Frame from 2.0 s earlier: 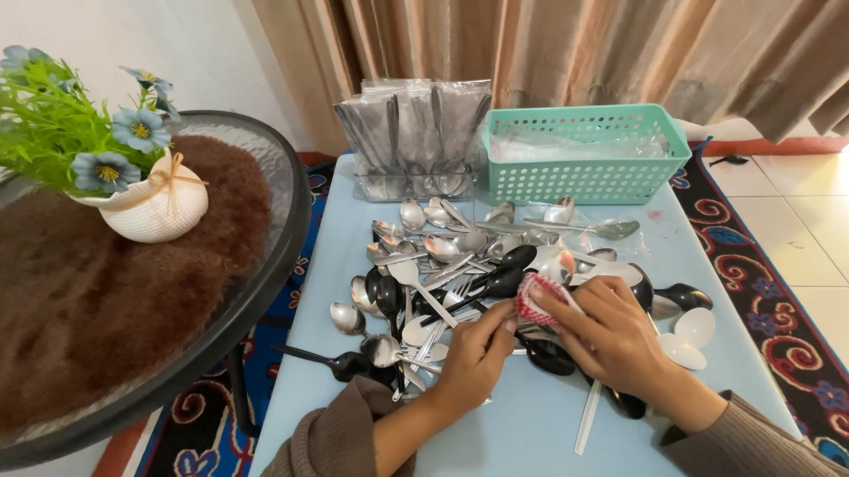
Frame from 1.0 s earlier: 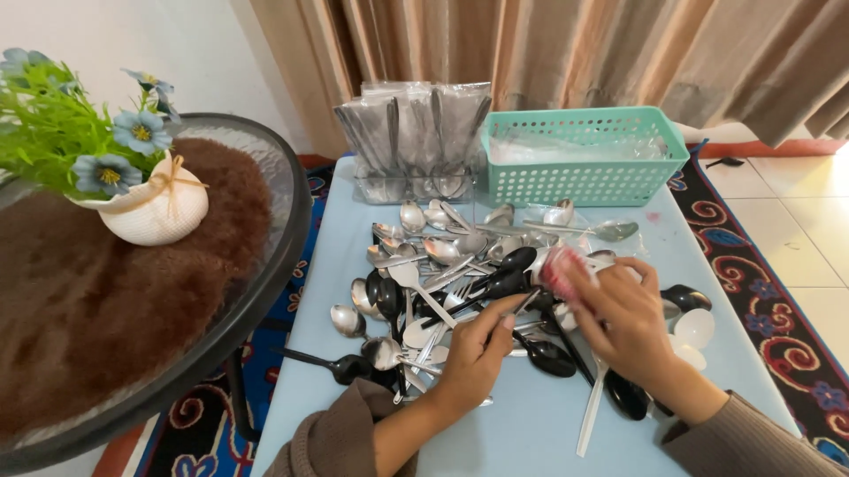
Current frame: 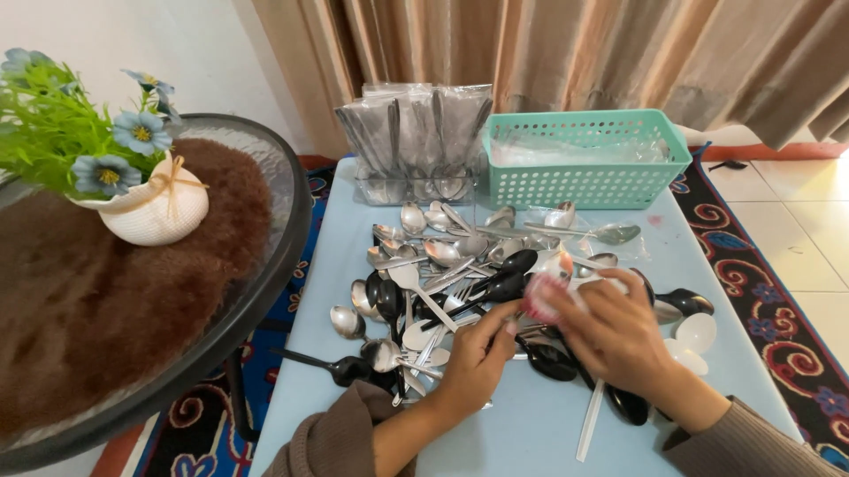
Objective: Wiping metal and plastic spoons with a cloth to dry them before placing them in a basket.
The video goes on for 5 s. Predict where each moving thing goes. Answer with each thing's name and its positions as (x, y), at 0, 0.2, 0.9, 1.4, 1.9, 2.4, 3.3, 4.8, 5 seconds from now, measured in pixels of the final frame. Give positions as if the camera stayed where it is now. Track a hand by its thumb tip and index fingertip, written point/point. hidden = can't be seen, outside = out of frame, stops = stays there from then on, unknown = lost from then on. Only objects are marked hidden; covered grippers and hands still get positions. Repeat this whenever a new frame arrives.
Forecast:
red and white checkered cloth: (541, 297) (559, 278) (560, 278) (556, 278) (557, 279) (554, 278) (527, 310) (527, 321) (526, 321)
left hand: (512, 325)/(534, 306) (513, 325)/(533, 304) (517, 326)/(535, 301) (518, 328)/(535, 303) (511, 319)/(535, 302) (510, 320)/(532, 303) (486, 302)/(534, 311) (510, 313)/(532, 289) (507, 310)/(524, 280)
right hand: (563, 317)/(546, 291) (576, 305)/(568, 275) (576, 302)/(567, 267) (577, 302)/(563, 271) (576, 302)/(563, 268) (570, 304)/(559, 268) (544, 331)/(525, 303) (540, 347)/(526, 318) (537, 346)/(522, 319)

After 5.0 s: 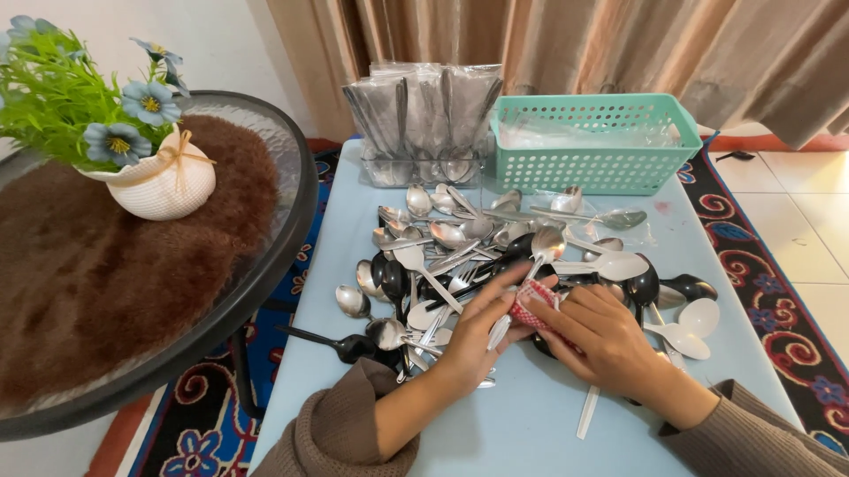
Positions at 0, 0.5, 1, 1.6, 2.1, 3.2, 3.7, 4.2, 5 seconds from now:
red and white checkered cloth: (532, 305) (510, 337) (506, 341) (518, 324) (507, 343) (504, 340) (503, 345) (524, 312) (579, 248)
left hand: (513, 293)/(530, 264) (493, 280)/(541, 265) (489, 280)/(540, 267) (490, 280)/(539, 262) (490, 280)/(540, 264) (488, 278)/(536, 262) (488, 277)/(538, 264) (495, 281)/(539, 268) (530, 308)/(544, 281)
right hand: (542, 329)/(528, 303) (522, 362)/(508, 337) (521, 360)/(505, 337) (530, 345)/(515, 321) (522, 361)/(502, 342) (525, 363)/(505, 338) (522, 364)/(503, 343) (538, 332)/(530, 309) (592, 265)/(583, 241)

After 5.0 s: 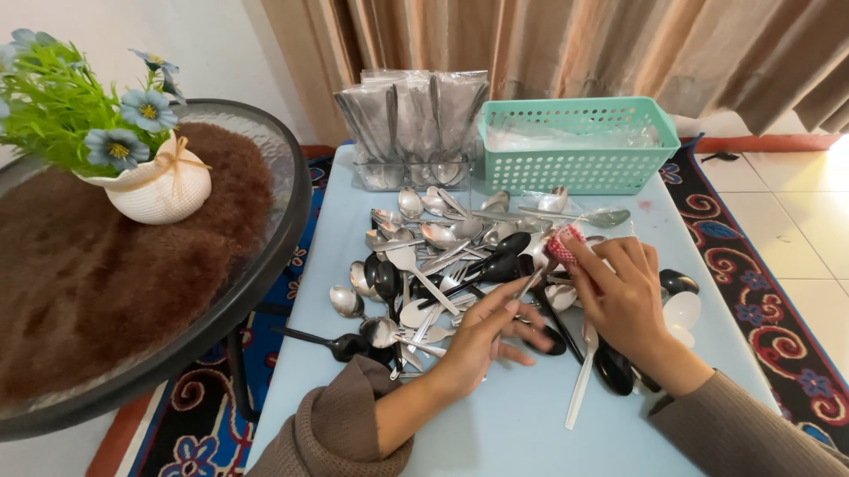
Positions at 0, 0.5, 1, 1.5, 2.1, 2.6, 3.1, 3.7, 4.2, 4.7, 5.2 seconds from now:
red and white checkered cloth: (564, 245) (558, 252) (568, 248) (567, 251) (560, 256) (592, 245) (553, 253) (543, 260) (540, 262) (533, 268) (532, 270)
metal spoon: (529, 284) (525, 285) (531, 290) (523, 293) (528, 297) (521, 288) (521, 295) (520, 293) (518, 295) stops
left hand: (518, 303)/(532, 278) (507, 295)/(526, 278) (509, 299)/(534, 284) (498, 308)/(523, 289) (507, 312)/(526, 294) (504, 306)/(517, 301) (512, 318)/(533, 296) (512, 321)/(526, 281) (511, 320)/(527, 281) (505, 318)/(518, 284) (505, 318)/(520, 285)
right hand: (577, 261)/(567, 238) (569, 271)/(562, 242) (576, 267)/(574, 239) (574, 276)/(572, 246) (565, 282)/(558, 250) (595, 265)/(591, 233) (570, 272)/(560, 246) (557, 289)/(551, 249) (554, 291)/(546, 253) (548, 298)/(536, 260) (546, 298)/(534, 261)

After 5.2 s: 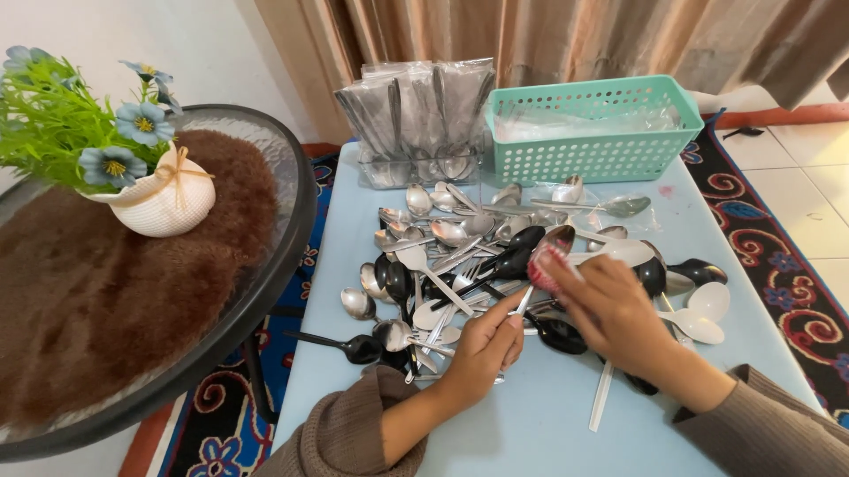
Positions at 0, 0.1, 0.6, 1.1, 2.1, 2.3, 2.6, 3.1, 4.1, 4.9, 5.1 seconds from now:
red and white checkered cloth: (545, 268) (536, 279) (540, 278) (535, 280) (539, 277) (570, 244) (543, 270) (536, 277) (524, 303) (529, 301) (503, 345)
metal spoon: (527, 298) (524, 301) (528, 301) (524, 301) (526, 300) (531, 289) (527, 299) (526, 300) (530, 276) (520, 265) (517, 265)
left hand: (519, 320)/(533, 284) (517, 318)/(537, 289) (520, 321)/(538, 289) (518, 318)/(535, 286) (519, 319)/(534, 283) (520, 318)/(533, 281) (519, 320)/(532, 282) (519, 319)/(536, 284) (507, 303)/(533, 275) (485, 289)/(526, 262) (478, 285)/(528, 260)
right hand: (562, 296)/(548, 258) (556, 306)/(537, 273) (560, 302)/(540, 270) (559, 302)/(535, 273) (561, 295)/(539, 269) (587, 263)/(573, 235) (565, 293)/(544, 262) (563, 294)/(537, 269) (545, 322)/(520, 294) (547, 326)/(519, 297) (532, 358)/(499, 343)

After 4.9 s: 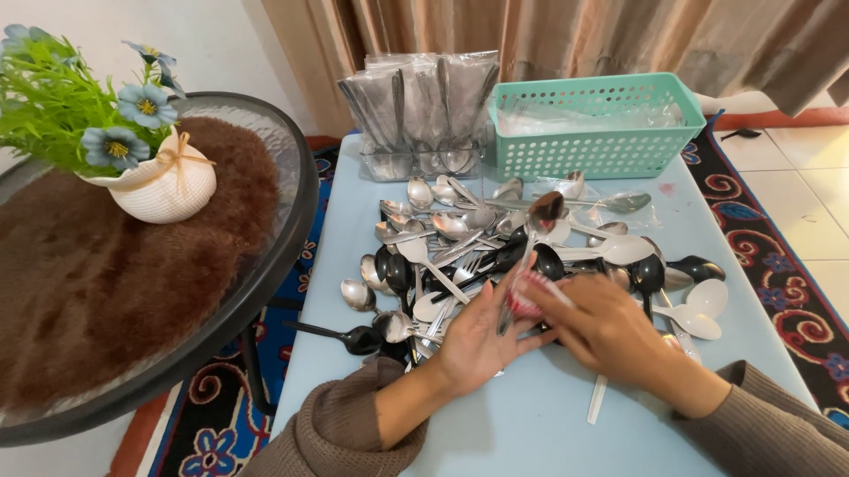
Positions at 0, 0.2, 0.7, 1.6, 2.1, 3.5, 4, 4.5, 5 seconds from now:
red and white checkered cloth: (532, 294) (506, 337) (505, 336) (504, 337) (505, 332) (548, 266) (585, 241) (568, 272) (550, 304)
metal spoon: (524, 258) (521, 258) (518, 255) (518, 256) (518, 255) (535, 295) (519, 265) (582, 275) (623, 246)
left hand: (488, 281)/(529, 255) (482, 277)/(531, 253) (481, 276)/(524, 250) (483, 276)/(524, 250) (483, 276)/(525, 251) (530, 308)/(551, 290) (510, 294)/(522, 261) (569, 300)/(580, 298) (511, 202)/(513, 201)
right hand: (550, 319)/(523, 290) (534, 351)/(501, 336) (535, 348)/(501, 333) (531, 349)/(499, 335) (529, 347)/(499, 327) (572, 281)/(556, 256) (601, 265)/(588, 243) (572, 287)/(566, 267) (611, 242)/(612, 223)

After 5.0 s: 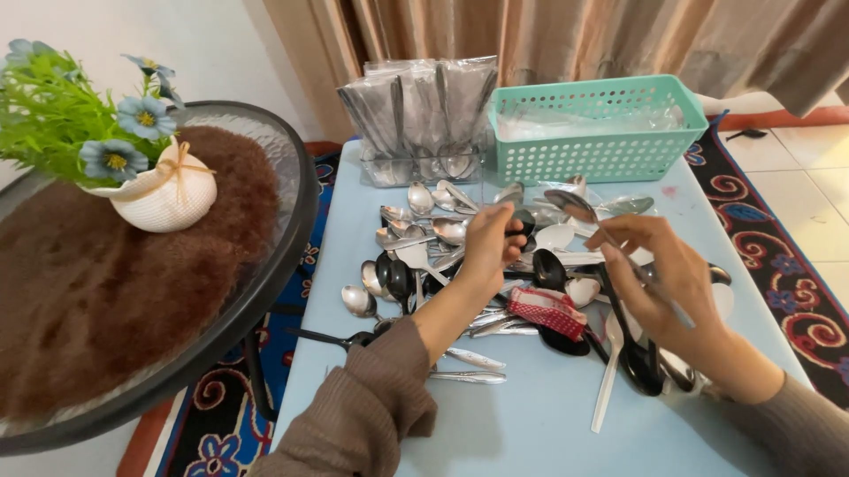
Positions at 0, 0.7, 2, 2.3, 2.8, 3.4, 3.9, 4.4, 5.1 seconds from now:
metal spoon: (621, 252) (712, 47) (691, 58) (676, 72) (578, 106) (464, 80) (491, 189) (516, 176) (511, 181)
clear plastic bag containing a spoon: (597, 209) (548, 119) (528, 182) (526, 182) (515, 194) (510, 161) (529, 150) (549, 144) (543, 135)
left hand: (510, 207)/(512, 206) (528, 107)/(530, 102) (530, 145)/(525, 144) (528, 147)/(522, 147) (543, 159)/(543, 157) (473, 105)/(477, 100) (488, 111)/(451, 54) (496, 125)/(499, 114) (497, 128)/(496, 103)
right hand: (609, 248)/(610, 228) (719, 19)/(674, 31) (677, 43)/(650, 52) (670, 49)/(633, 73) (558, 126)/(543, 99) (524, 167)/(519, 164) (549, 139)/(537, 135) (583, 109)/(616, 103) (577, 116)/(577, 89)

